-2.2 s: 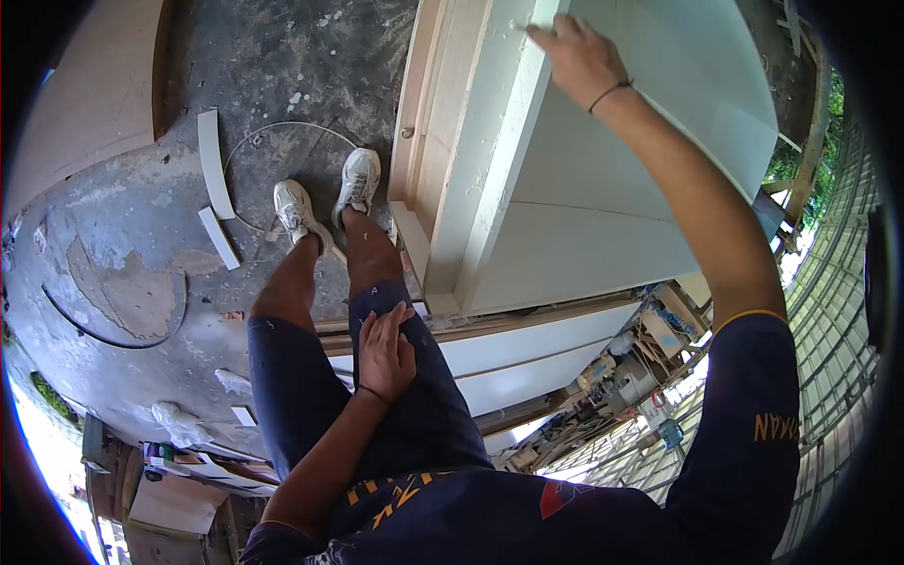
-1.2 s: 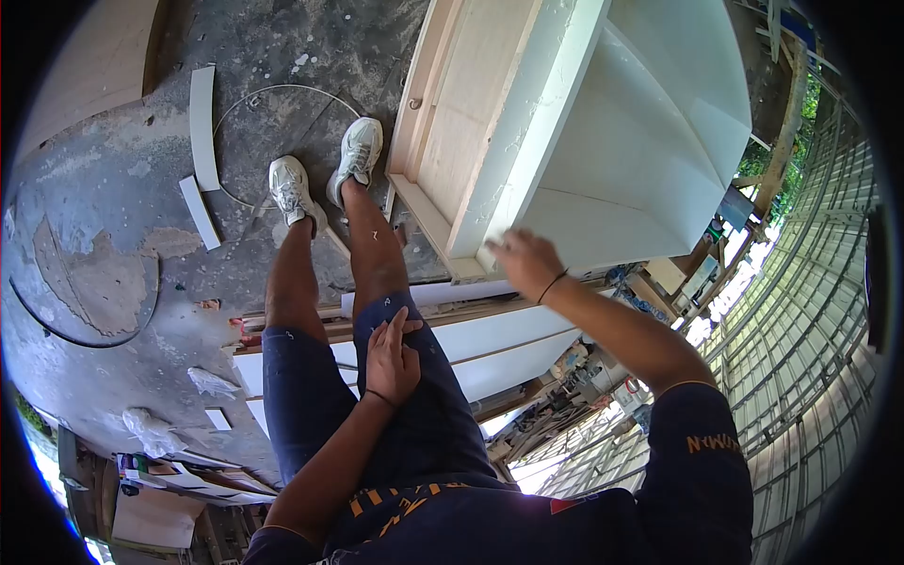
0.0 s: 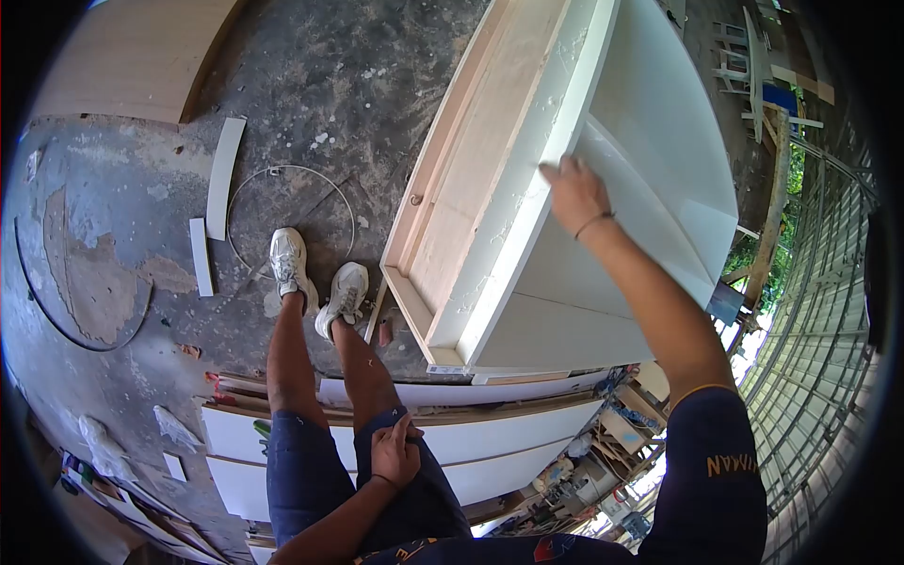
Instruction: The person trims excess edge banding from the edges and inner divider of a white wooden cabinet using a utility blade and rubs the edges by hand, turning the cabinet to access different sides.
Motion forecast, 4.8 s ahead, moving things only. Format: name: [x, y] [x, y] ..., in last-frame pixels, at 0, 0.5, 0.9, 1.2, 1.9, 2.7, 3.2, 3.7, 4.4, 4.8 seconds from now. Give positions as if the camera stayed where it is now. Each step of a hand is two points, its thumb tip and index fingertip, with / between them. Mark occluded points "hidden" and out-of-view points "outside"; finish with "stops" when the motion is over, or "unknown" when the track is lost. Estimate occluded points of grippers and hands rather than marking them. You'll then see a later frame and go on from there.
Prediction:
metal utility blade: [541, 167] [534, 174] [465, 334] [460, 338] [506, 366] [468, 355] [460, 351] [463, 350] [458, 408] [478, 400]
left hand: [406, 445]/[410, 416] [408, 443]/[409, 412] [406, 439]/[407, 408] [403, 439]/[405, 409] [460, 376]/[464, 363] [312, 338]/[306, 358] [293, 371]/[290, 364] [293, 381]/[293, 372] [440, 374]/[447, 361] [442, 369]/[445, 365]
right hand: [559, 181]/[546, 172] [543, 197]/[532, 185] [479, 349]/[467, 334] [476, 351]/[462, 337] [500, 383]/[503, 364] [473, 377]/[473, 358] [461, 374]/[463, 353] [464, 368]/[462, 352] [449, 418]/[451, 417] [474, 411]/[476, 411]

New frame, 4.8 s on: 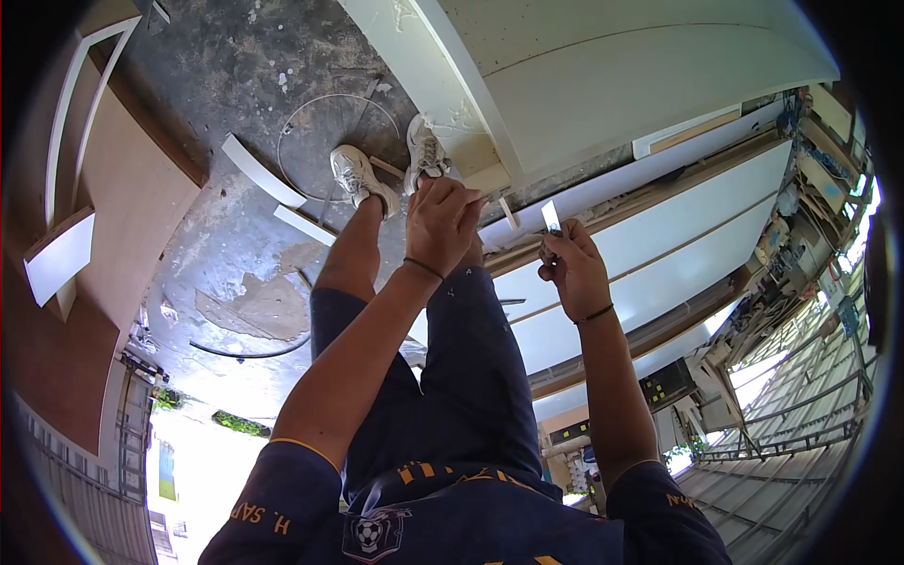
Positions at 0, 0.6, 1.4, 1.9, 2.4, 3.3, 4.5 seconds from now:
metal utility blade: [552, 219] [508, 171] [526, 204] [485, 194] [474, 205] [471, 207] [465, 198]
left hand: [474, 204]/[475, 198] [410, 206]/[412, 207] [467, 212]/[469, 197] [430, 191]/[418, 175] [469, 190]/[445, 149] [472, 192]/[455, 147] [470, 180]/[458, 147]
right hand: [551, 237]/[557, 235] [532, 192]/[525, 179] [512, 223]/[522, 222] [490, 214]/[497, 199] [483, 215]/[481, 208] [478, 214]/[476, 207] [473, 208]/[472, 205]

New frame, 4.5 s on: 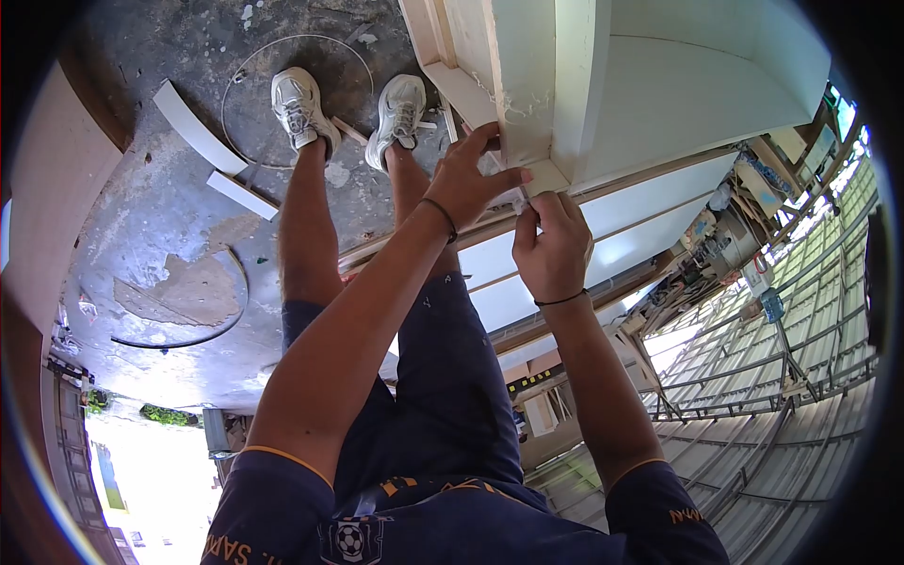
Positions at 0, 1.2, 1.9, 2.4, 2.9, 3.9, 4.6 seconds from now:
left hand: [527, 177]/[500, 131] [505, 179]/[479, 145] [491, 183]/[473, 157] [514, 198]/[503, 208] [512, 200]/[505, 215] [514, 171]/[490, 135] [524, 179]/[496, 138]
right hand: [533, 211]/[536, 208] [534, 209]/[536, 208] [534, 212]/[540, 212] [538, 212]/[545, 211] [537, 229]/[542, 232] [539, 224]/[544, 226] [535, 216]/[538, 220]

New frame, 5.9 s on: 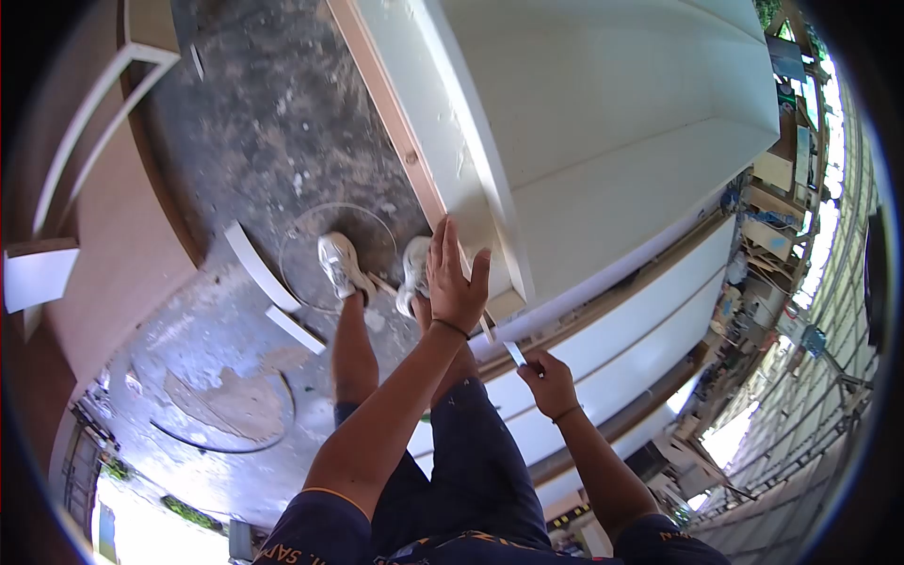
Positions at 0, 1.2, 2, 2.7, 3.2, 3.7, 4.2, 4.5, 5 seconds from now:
metal utility blade: [516, 355] [604, 264] [697, 4] outside outside outside outside outside outside
left hand: [484, 251]/[450, 216] outside outside outside outside outside outside stops
right hand: [521, 369]/[525, 364] [621, 247]/[603, 231] [704, 12]/[701, 6] outside outside outside outside outside outside

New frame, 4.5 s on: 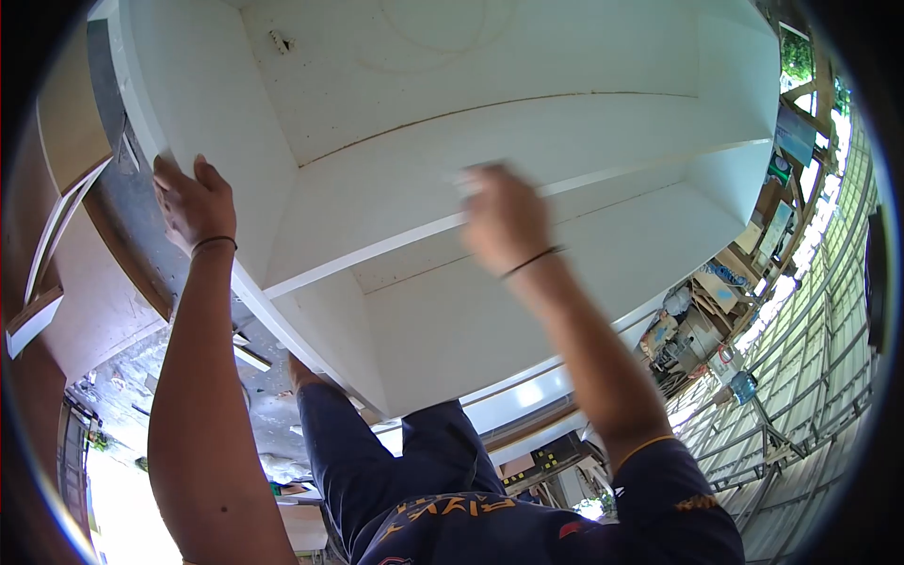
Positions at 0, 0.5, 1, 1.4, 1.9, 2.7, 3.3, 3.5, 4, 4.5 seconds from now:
metal utility blade: [463, 182] [478, 182] [480, 141] [624, 105] [633, 102] [734, 158] [686, 142] [676, 145] [655, 158] [667, 150]
left hand: [199, 158]/[162, 160] [199, 158]/[165, 157] [196, 153]/[160, 155] [183, 149]/[148, 149] [403, 160]/[389, 148] [553, 126]/[534, 126] [573, 139]/[560, 145] stops
right hand: [479, 197]/[469, 178] [488, 191]/[482, 180] [495, 150]/[484, 134] [623, 121]/[624, 107] [627, 120]/[630, 109] [728, 166]/[731, 158] [688, 151]/[685, 137] [684, 155]/[673, 140] [666, 168]/[652, 156] [673, 161]/[665, 145]

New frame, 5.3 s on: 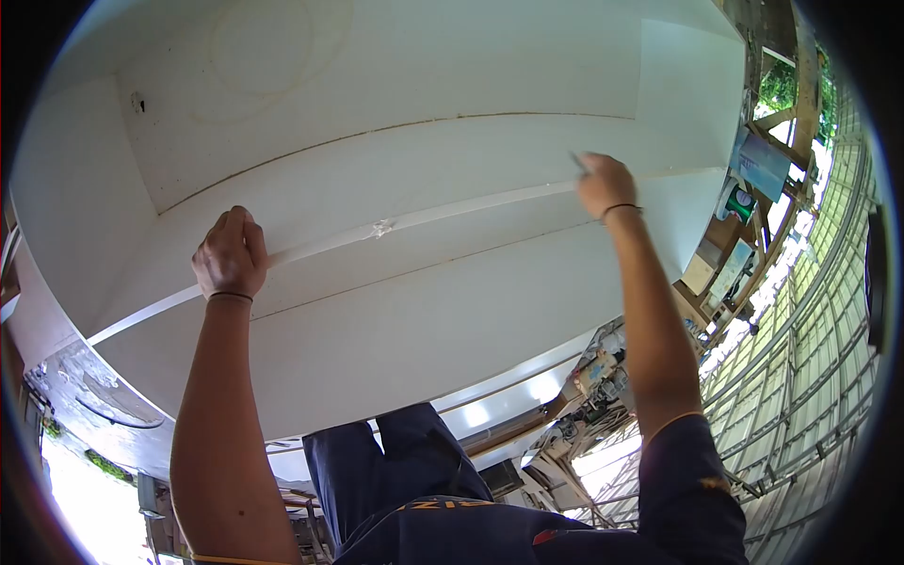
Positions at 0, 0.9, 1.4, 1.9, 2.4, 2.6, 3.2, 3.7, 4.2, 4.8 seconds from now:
metal utility blade: [579, 165] [539, 168] [495, 176] [419, 200] [378, 201] [290, 228] [527, 318] [623, 299] [700, 168] [600, 175]
left hand: [246, 219]/[246, 224] [244, 220]/[245, 228] [244, 219]/[243, 215] [244, 221]/[243, 214] [244, 219]/[240, 200] [242, 215]/[237, 199] [282, 196]/[268, 189] [625, 172]/[621, 168] [460, 132]/[435, 156] [464, 142]/[452, 165]
right hand: [584, 178]/[577, 166] [547, 184]/[540, 174] [487, 193]/[488, 175] [422, 209]/[423, 206] [387, 213]/[389, 212] [307, 249]/[308, 237] [527, 329]/[531, 317] [617, 309]/[619, 300] [700, 178]/[702, 168] [614, 182]/[604, 171]

